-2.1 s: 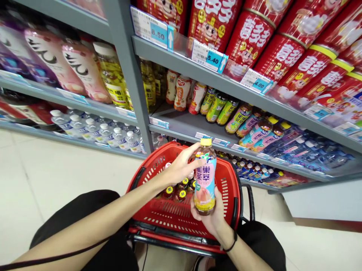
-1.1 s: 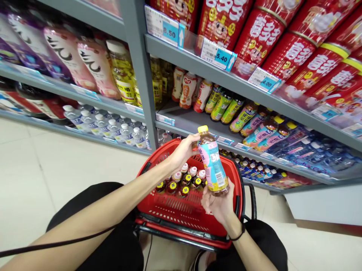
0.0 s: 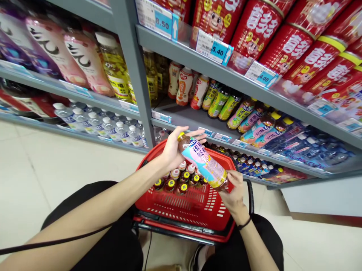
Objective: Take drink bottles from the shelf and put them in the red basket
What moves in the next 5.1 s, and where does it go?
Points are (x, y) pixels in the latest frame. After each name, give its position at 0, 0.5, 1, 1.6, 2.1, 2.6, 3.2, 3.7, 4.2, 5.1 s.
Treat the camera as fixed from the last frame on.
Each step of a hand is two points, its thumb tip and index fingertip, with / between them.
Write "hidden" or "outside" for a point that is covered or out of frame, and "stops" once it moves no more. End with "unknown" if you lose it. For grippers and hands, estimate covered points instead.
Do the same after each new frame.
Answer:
pink and blue tea bottle with yellow cap: (204, 162) (207, 159) (204, 161) (206, 193) (195, 184) (197, 184) (190, 191) stops
pink and blue tea bottle with yellow cap: (260, 128) (260, 128) (260, 128) (260, 128) (260, 128) (260, 128) (260, 128) (254, 130) (259, 135) (206, 166)
left hand: (189, 127)/(204, 131) (191, 127)/(203, 134) (202, 138)/(200, 145) (209, 196)/(206, 187) (196, 198)/(196, 191) (193, 192)/(199, 189) (198, 187)/(197, 185) (190, 180)/(193, 177) (211, 157)/(211, 160) (218, 159)/(216, 143)
right hand: (219, 181)/(223, 176) (225, 174)/(210, 190) (215, 182)/(211, 182) (214, 194)/(214, 192) (214, 192)/(213, 195) (210, 193)/(211, 194) (259, 147)/(263, 136) (257, 119)/(262, 122) (247, 134)/(263, 120) (219, 176)/(202, 172)

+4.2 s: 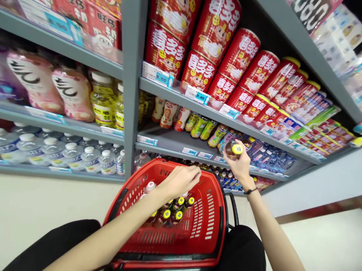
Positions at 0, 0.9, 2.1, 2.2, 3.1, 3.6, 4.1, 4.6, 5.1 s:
pink and blue tea bottle with yellow cap: (232, 151) (194, 183) (194, 182) (194, 182) (193, 182) (193, 182) (193, 182) (200, 178) (193, 174)
left hand: (197, 174)/(197, 177) (204, 174)/(201, 161) (203, 175)/(198, 166) (203, 176)/(198, 167) (202, 174)/(197, 170) (201, 174)/(197, 170) (202, 173)/(198, 167) (198, 159)/(196, 155) (189, 149)/(190, 154)
right hand: (224, 151)/(234, 140) (206, 190)/(190, 190) (188, 205)/(198, 188) (187, 207)/(197, 188) (187, 207)/(196, 188) (187, 208)/(196, 189) (187, 207)/(197, 190) (211, 190)/(191, 198) (206, 191)/(193, 194)

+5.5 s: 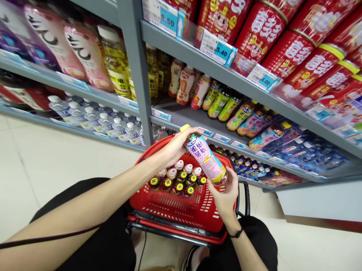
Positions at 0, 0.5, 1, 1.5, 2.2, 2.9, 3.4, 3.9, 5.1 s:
pink and blue tea bottle with yellow cap: (206, 157) (206, 155) (210, 158) (209, 168) (210, 196) (197, 195) stops
pink and blue tea bottle with yellow cap: (269, 135) (269, 135) (269, 135) (269, 135) (269, 135) (269, 135) (269, 135) (268, 137) (206, 169)
left hand: (201, 128)/(204, 133) (198, 128)/(206, 129) (205, 137)/(212, 132) (213, 175)/(213, 144) (195, 181)/(200, 172) (176, 172)/(175, 168) (182, 173)/(181, 170) (183, 175)/(182, 172) (216, 172)/(211, 155)
right hand: (209, 181)/(225, 169) (212, 180)/(219, 170) (223, 174)/(205, 196) (221, 168)/(217, 166) (209, 196)/(210, 188) (196, 194)/(198, 189) (210, 179)/(210, 177) (264, 134)/(271, 136) (203, 178)/(206, 165)

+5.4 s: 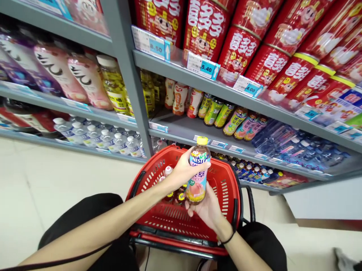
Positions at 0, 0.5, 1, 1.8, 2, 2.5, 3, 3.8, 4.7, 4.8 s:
pink and blue tea bottle with yellow cap: (198, 172) (198, 168) (208, 169) (200, 169) (198, 173) (194, 168) (193, 173) (194, 174) (200, 170) (200, 170)
left hand: (210, 163)/(204, 153) (206, 163)/(200, 148) (208, 165)/(203, 150) (203, 156)/(199, 145) (202, 152)/(198, 146) (192, 140)/(191, 142) (184, 140)/(184, 141) (189, 142)/(192, 144) stops
right hand: (205, 181)/(187, 189) (201, 185)/(210, 179) (212, 181)/(231, 175) (215, 179)/(213, 183) (211, 179)/(201, 186) (213, 181)/(201, 184) (206, 198)/(216, 185) (213, 187)/(187, 206) (222, 191)/(230, 184) (221, 190)/(229, 184)

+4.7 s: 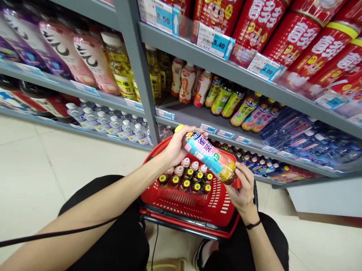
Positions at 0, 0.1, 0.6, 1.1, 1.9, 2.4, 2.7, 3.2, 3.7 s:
pink and blue tea bottle with yellow cap: (208, 156) (209, 156) (209, 153) (210, 158) (211, 154) (207, 157) (198, 180) (188, 199) (178, 192)
left hand: (197, 128)/(202, 131) (197, 128)/(202, 132) (200, 130)/(209, 126) (202, 131)/(210, 130) (191, 121)/(208, 130) (204, 134)/(210, 133) (202, 186)/(205, 176) (182, 209)/(189, 197) (180, 199)/(181, 189)
right hand: (229, 179)/(238, 172) (227, 178)/(237, 172) (223, 168)/(206, 174) (221, 172)/(202, 193) (220, 178)/(236, 168) (203, 183)/(218, 162) (187, 200)/(194, 183) (197, 205)/(200, 202) (202, 203)/(203, 202)

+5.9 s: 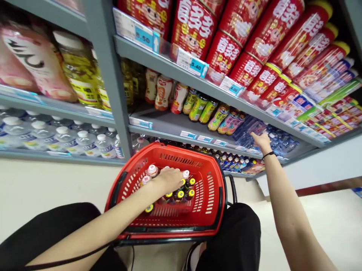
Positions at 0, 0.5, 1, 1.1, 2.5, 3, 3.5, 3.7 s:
clear water bottle with white cap: (253, 135) (256, 134) (254, 133) (254, 133) (256, 139) (185, 181) (187, 171) (186, 167)
left hand: (181, 182)/(179, 180) (185, 177)/(181, 178) (182, 178)/(180, 178) (182, 179)/(180, 178) (181, 162)/(178, 166) (201, 173)/(196, 172) (196, 152)/(188, 160) (189, 144)/(183, 152)
right hand: (250, 132)/(254, 134) (258, 126)/(261, 131) (255, 125)/(264, 127) (255, 125)/(264, 128) (252, 141)/(269, 129) (188, 179)/(201, 160) (183, 186)/(192, 172) (180, 191)/(186, 177)

